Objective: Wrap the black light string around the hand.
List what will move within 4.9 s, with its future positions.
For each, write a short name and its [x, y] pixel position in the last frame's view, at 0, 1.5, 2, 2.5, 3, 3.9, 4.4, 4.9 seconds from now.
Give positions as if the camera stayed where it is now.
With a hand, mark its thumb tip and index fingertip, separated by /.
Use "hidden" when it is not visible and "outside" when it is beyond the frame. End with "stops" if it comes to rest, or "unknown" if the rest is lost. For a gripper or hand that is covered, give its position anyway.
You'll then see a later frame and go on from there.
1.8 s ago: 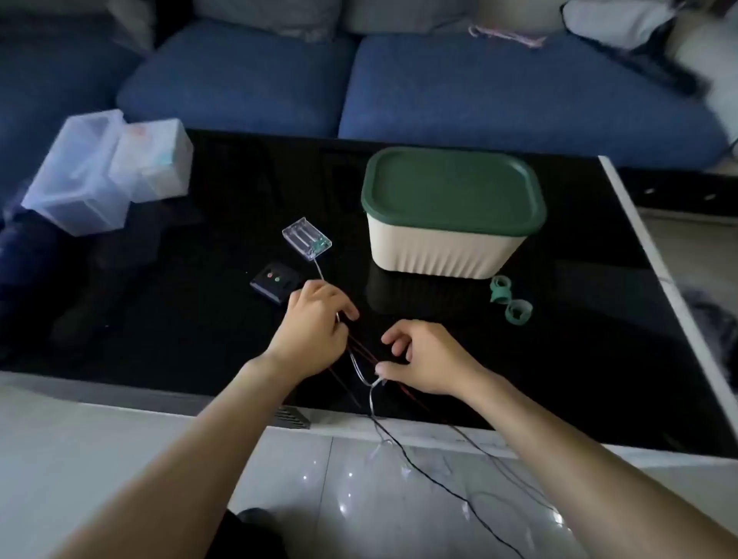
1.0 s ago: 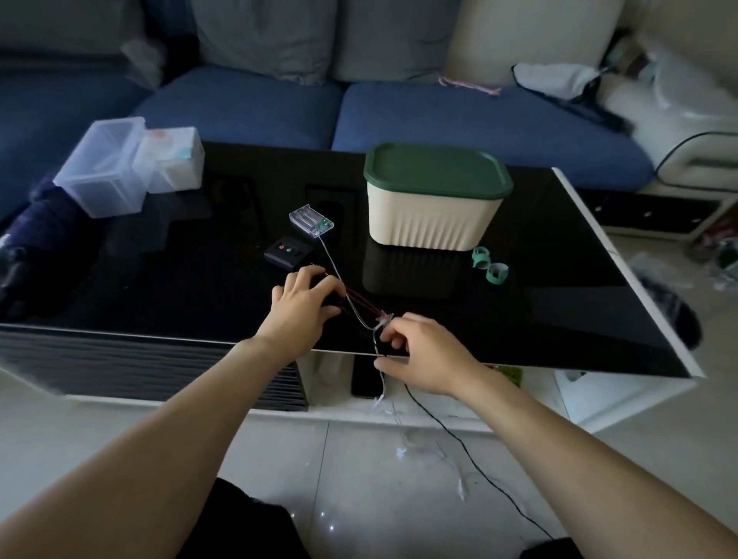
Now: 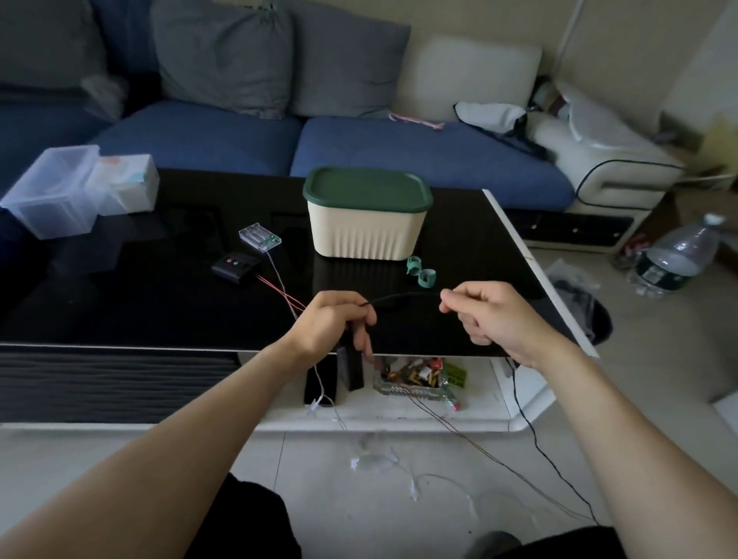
black light string with battery box: [404, 295] [380, 332] [378, 345] [388, 348] [388, 358] [381, 331] [337, 319] [371, 340]
left hand: [360, 311]/[370, 325] [380, 283]/[411, 292] [398, 306]/[408, 329] [384, 351]/[407, 358] [390, 321]/[412, 343] [372, 289]/[376, 299] [326, 258]/[339, 255] [387, 291]/[411, 317]
right hand: [443, 295]/[442, 315] [386, 356]/[404, 380] [372, 366]/[388, 365] [389, 341]/[409, 352] [388, 309]/[408, 341] [396, 301]/[396, 327] [388, 333]/[395, 360] [379, 323]/[388, 322]

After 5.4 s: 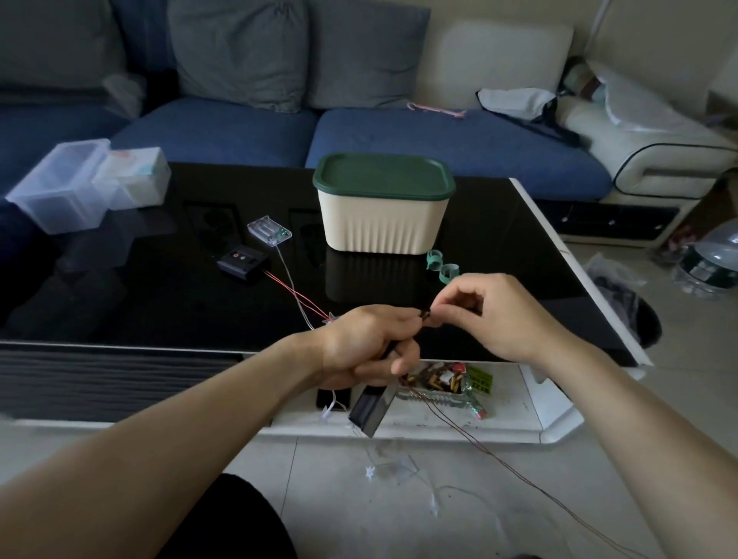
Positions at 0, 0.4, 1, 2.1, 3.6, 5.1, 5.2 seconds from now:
black light string with battery box: [390, 352] [389, 343] [352, 317] [381, 346] [366, 348] [395, 379] [389, 372]
left hand: [415, 321]/[442, 337] [413, 306]/[449, 331] [351, 246]/[365, 252] [407, 299]/[418, 362] [373, 262]/[402, 300] [409, 344]/[396, 370] [401, 328]/[370, 343]
right hand: [431, 311]/[430, 312] [442, 271]/[442, 275] [411, 344]/[409, 336] [396, 327]/[403, 316] [426, 303]/[431, 334] [425, 344]/[427, 357] [427, 334]/[432, 360]

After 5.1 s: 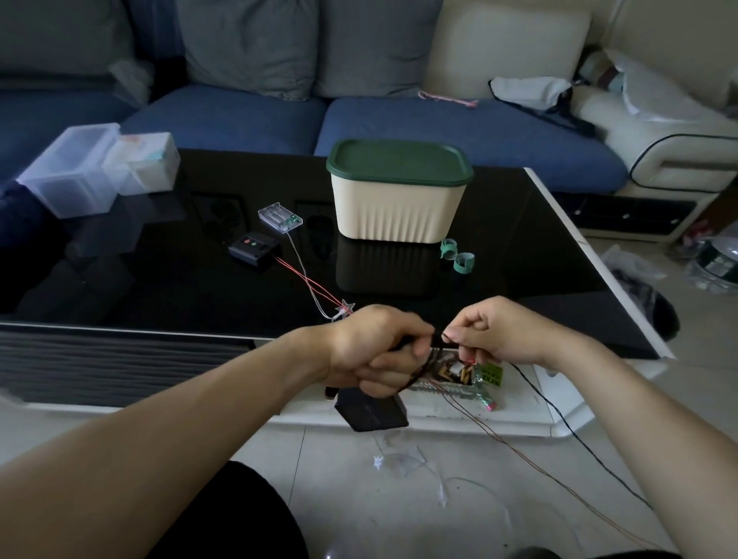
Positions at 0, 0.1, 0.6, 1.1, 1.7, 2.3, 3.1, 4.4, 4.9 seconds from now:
black light string with battery box: [413, 367] [407, 360] [367, 306] [377, 329] [390, 345] [401, 359] [355, 296] [363, 322] [377, 344]
left hand: [429, 330]/[417, 356] [421, 313]/[391, 327] [369, 248]/[395, 260] [394, 244]/[433, 273] [416, 303]/[426, 371] [408, 309]/[412, 333] [334, 233]/[341, 253] [374, 264]/[388, 287] [393, 298]/[400, 329]
right hand: [443, 332]/[444, 346] [445, 322]/[449, 348] [457, 308]/[457, 335] [376, 361]/[391, 370] [404, 342]/[399, 326] [401, 319]/[406, 320] [465, 326]/[485, 335] [368, 331]/[375, 346] [389, 335]/[409, 325]

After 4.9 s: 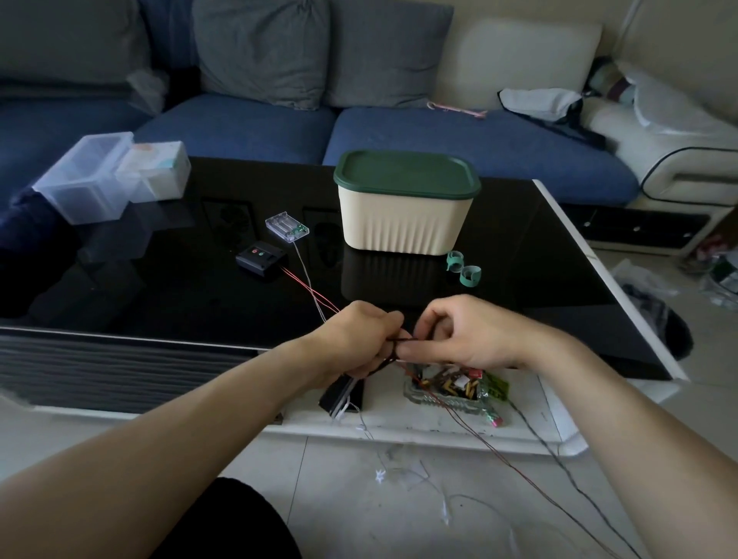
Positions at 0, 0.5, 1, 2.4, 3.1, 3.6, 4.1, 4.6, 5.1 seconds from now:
black light string with battery box: [381, 360] [382, 352] [349, 320] [404, 373] [354, 330] [374, 349] [389, 361] [365, 327] [357, 321]
left hand: [397, 313]/[404, 345] [397, 301]/[400, 338] [346, 257]/[361, 285] [426, 323]/[446, 367] [335, 259]/[351, 273] [391, 283]/[413, 329] [418, 326]/[439, 364] [369, 280]/[373, 282] [341, 260]/[373, 267]
right hand: [392, 352]/[413, 341] [431, 326]/[437, 334] [451, 322]/[456, 344] [424, 327]/[442, 333] [422, 368]/[439, 398] [379, 365]/[391, 378] [426, 330]/[433, 332] [452, 323]/[462, 351] [387, 375]/[411, 408]

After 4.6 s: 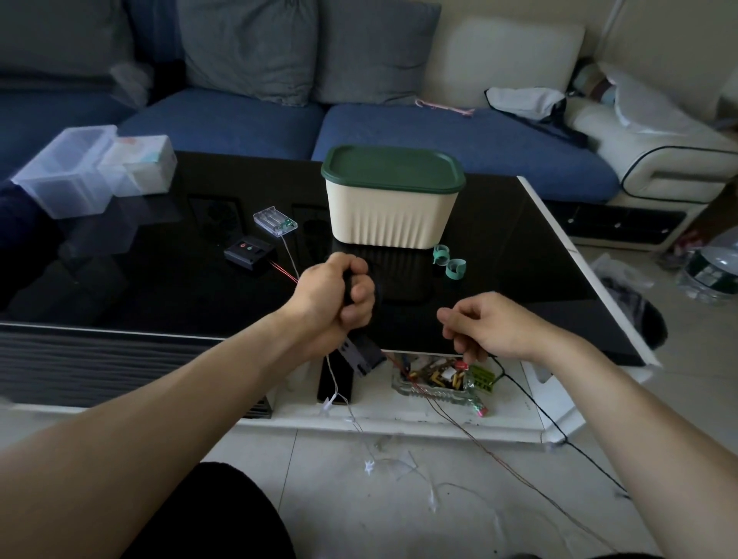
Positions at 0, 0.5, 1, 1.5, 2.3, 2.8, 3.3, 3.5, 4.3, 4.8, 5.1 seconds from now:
black light string with battery box: [352, 317] [343, 311] [361, 329] [370, 348] [366, 334] [359, 322] [338, 314] [327, 311] [374, 361] [388, 363] [382, 359]
left hand: [355, 270]/[359, 272] [328, 251]/[359, 258] [380, 270]/[390, 296] [407, 299]/[385, 342] [387, 315]/[387, 330] [378, 282]/[363, 302] [319, 248]/[321, 258] [293, 248]/[299, 255] [400, 315]/[418, 349] [399, 320]/[414, 338] [396, 311]/[412, 336]
right hand: [437, 312]/[446, 339] [374, 362]/[397, 394] [366, 334]/[390, 361] [375, 344]/[401, 342] [440, 320]/[447, 328] [429, 294]/[432, 314] [420, 325]/[430, 352] [428, 330]/[434, 358] [378, 347]/[384, 366] [410, 316]/[430, 354] [411, 322]/[435, 356]

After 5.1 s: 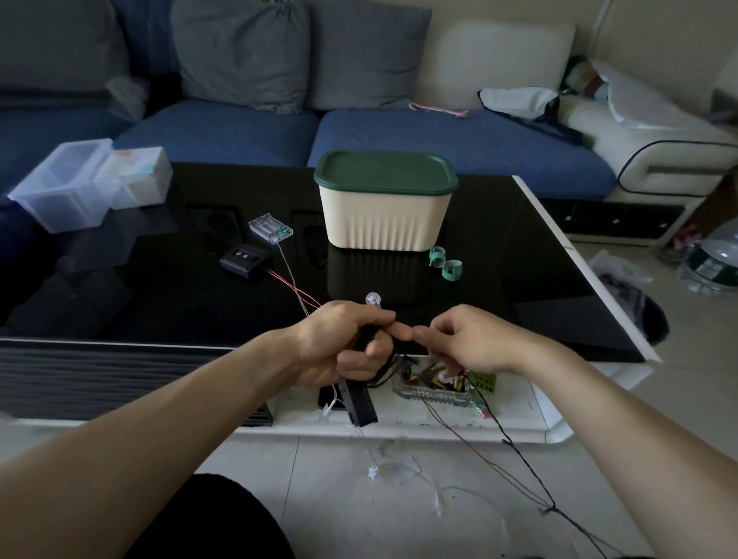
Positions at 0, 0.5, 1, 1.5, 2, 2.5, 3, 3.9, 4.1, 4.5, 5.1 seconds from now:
black light string with battery box: [378, 363] [357, 330] [334, 319] [336, 309] [377, 350] [383, 358] [364, 329] [331, 308] [325, 300] [343, 309] [362, 338]
left hand: [390, 314]/[407, 339] [363, 273]/[363, 289] [318, 262]/[325, 270] [326, 249]/[354, 257] [408, 310]/[433, 346] [410, 321]/[402, 361] [381, 281]/[371, 309] [302, 245]/[331, 252] [312, 252]/[328, 265] [330, 248]/[337, 273] [385, 296]/[414, 323]
right hand: [406, 325]/[431, 359] [408, 316]/[414, 333] [433, 327]/[440, 332] [422, 356]/[420, 356] [400, 338]/[398, 335] [412, 332]/[412, 327] [435, 308]/[452, 338] [449, 353]/[465, 374] [451, 319]/[459, 343] [416, 359]/[445, 372] [411, 359]/[405, 386]

